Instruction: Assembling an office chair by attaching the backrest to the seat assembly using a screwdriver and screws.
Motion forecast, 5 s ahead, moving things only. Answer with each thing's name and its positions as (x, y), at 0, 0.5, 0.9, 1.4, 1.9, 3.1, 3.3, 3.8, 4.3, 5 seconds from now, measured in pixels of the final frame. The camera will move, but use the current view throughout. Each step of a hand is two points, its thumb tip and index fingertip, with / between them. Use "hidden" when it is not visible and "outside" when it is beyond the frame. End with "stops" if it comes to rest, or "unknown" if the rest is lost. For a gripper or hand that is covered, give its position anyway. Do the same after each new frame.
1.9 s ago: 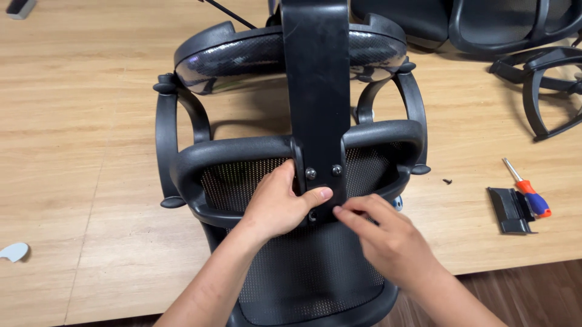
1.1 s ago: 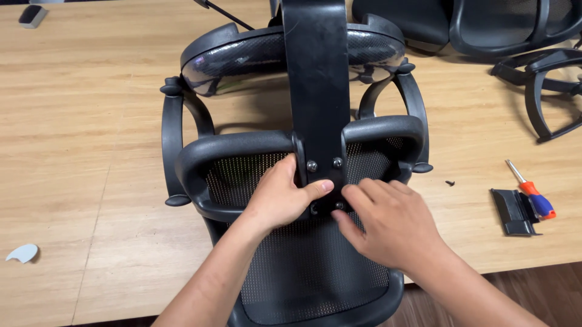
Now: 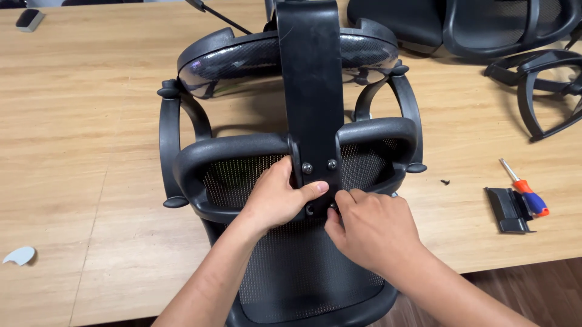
left hand: (324, 185)/(312, 169) (324, 188)/(309, 173) (323, 185)/(311, 169) (323, 179)/(316, 161) (322, 179)/(318, 163) (320, 183)/(316, 167) (319, 184)/(315, 174) (322, 181)/(319, 173) (318, 171)/(317, 166) (324, 188)/(315, 166)
right hand: (331, 212)/(349, 214) (325, 211)/(346, 219) (332, 215)/(346, 216) (344, 222)/(331, 197) (327, 208)/(341, 207) (326, 205)/(344, 211) (334, 220)/(346, 209) (336, 230)/(339, 196) (321, 219)/(339, 206) (326, 220)/(338, 205)

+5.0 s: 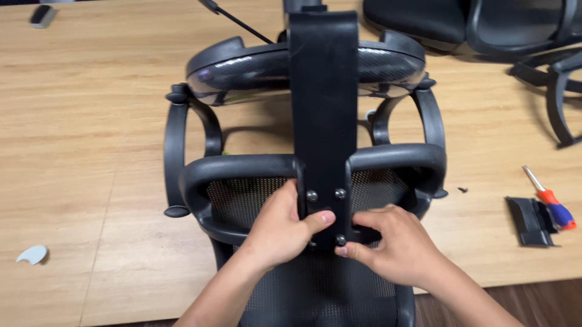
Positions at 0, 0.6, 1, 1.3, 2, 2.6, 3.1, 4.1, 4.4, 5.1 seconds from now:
black mesh-back office chair: (310, 188) (308, 171) (322, 178) (314, 176) (304, 179) (297, 177) (298, 175) (301, 179) (301, 177) (298, 169)
small black screw: (463, 190) (463, 190) (445, 195) (425, 202) (309, 239) (298, 235) hidden hidden hidden (306, 259)
left hand: (332, 215)/(323, 188) (339, 207)/(319, 198) (341, 205)/(328, 187) (335, 201)/(331, 179) (330, 200)/(327, 183) (328, 201)/(327, 189) (329, 197)/(324, 189) (330, 197)/(327, 190) (329, 193)/(329, 186) (322, 178)/(323, 170)
right hand: (333, 250)/(347, 232) (455, 157)/(455, 151) (462, 205)/(460, 190) (458, 205)/(457, 202) (326, 244)/(318, 231) (319, 241)/(312, 225) (299, 234)/(322, 224) (311, 234)/(323, 223) (309, 233)/(327, 223) (344, 217)/(354, 185)

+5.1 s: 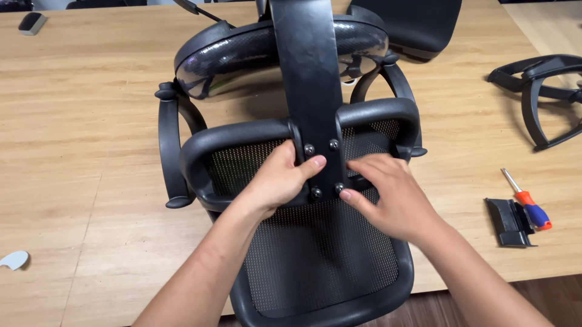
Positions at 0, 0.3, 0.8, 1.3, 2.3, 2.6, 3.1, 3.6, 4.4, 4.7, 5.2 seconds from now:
black mesh-back office chair: (301, 151) (302, 145) (305, 156) (310, 164) (310, 170) (307, 166) (306, 165) (306, 165) (303, 164) (298, 162) (300, 170)
blue and grey screwdriver: hidden hidden hidden hidden (487, 192) (491, 221) (431, 216) (431, 216) (409, 208) (401, 205) (401, 229)
small black screw: (334, 144) (334, 144) (334, 144) (334, 144) (334, 144) (334, 144) (340, 164) (340, 165) (338, 167) (332, 160) (342, 185)
left hand: (323, 158)/(323, 152) (323, 152)/(321, 148) (329, 177)/(321, 154) (333, 185)/(317, 166) (335, 192)/(316, 169) (335, 197)/(314, 181) (335, 198)/(313, 187) (335, 198)/(313, 187) (332, 196)/(311, 184) (330, 192)/(310, 179) (329, 195)/(316, 178)
right hand: (344, 193)/(352, 164) (337, 198)/(348, 174) (335, 208)/(343, 193) (339, 217)/(345, 196) (502, 199)/(511, 189) (519, 245)/(553, 221) (440, 231)/(477, 210) (442, 232)/(474, 213) (408, 245)/(447, 199) (407, 253)/(432, 200) (395, 262)/(416, 207)

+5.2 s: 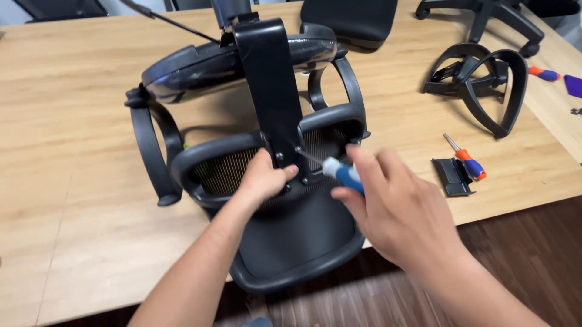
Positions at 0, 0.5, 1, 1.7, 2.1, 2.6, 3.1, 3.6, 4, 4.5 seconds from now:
blue and grey screwdriver: (338, 171) (338, 176) (330, 177) (329, 171) (333, 175) (331, 171) (346, 193) (326, 173) (323, 177) (313, 183)
right hand: (337, 195)/(345, 154) (338, 202)/(345, 171) (330, 200)/(334, 178) (340, 208)/(335, 175) (341, 200)/(339, 167) (343, 202)/(340, 170) (343, 191)/(352, 175) (331, 186)/(337, 166) (329, 195)/(330, 175) (321, 218)/(316, 174)

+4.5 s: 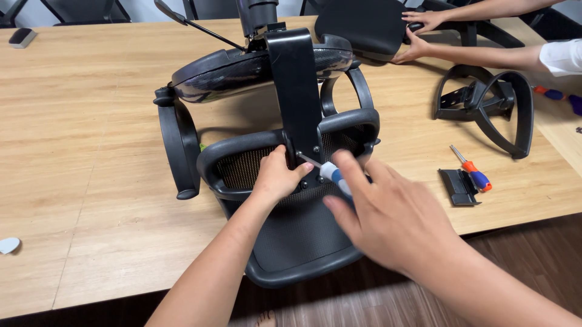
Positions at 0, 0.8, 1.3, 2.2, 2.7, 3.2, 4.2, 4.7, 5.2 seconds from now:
blue and grey screwdriver: (335, 174) (331, 168) (331, 173) (336, 178) (336, 180) (347, 213) (339, 209) (339, 209) (347, 208)
left hand: (309, 165)/(295, 159) (318, 165)/(324, 152) (321, 169)/(327, 152) (318, 173)/(333, 155) (299, 170)/(291, 151) (311, 194)/(288, 179) (315, 193)/(296, 165) (325, 201)/(332, 186) (324, 203)/(341, 188)
right hand: (341, 207)/(338, 166) (350, 199)/(347, 164) (345, 200)/(351, 170) (348, 207)/(357, 178) (347, 207)/(367, 186) (358, 228)/(374, 205) (333, 229)/(373, 231) (345, 245)/(352, 211) (363, 234)/(401, 230)

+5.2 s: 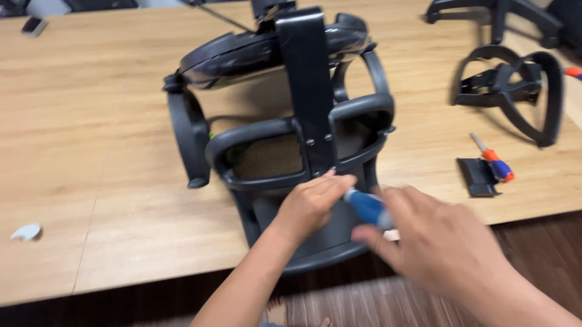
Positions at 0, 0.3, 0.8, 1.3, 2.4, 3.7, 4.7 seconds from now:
blue and grey screwdriver: (357, 200) (347, 200) (344, 204) (349, 201) (357, 198) (344, 201) (341, 208)
left hand: (333, 194)/(351, 179) (326, 192)/(336, 177) (330, 196)/(334, 186) (331, 191)/(332, 174) (332, 190)/(338, 181) (319, 190)/(337, 188) (327, 183)/(332, 186)
right hand: (374, 226)/(414, 222) (354, 231)/(390, 221) (355, 243)/(390, 230) (360, 234)/(376, 212) (374, 223)/(415, 223) (352, 199)/(365, 199) (340, 237)/(362, 225)

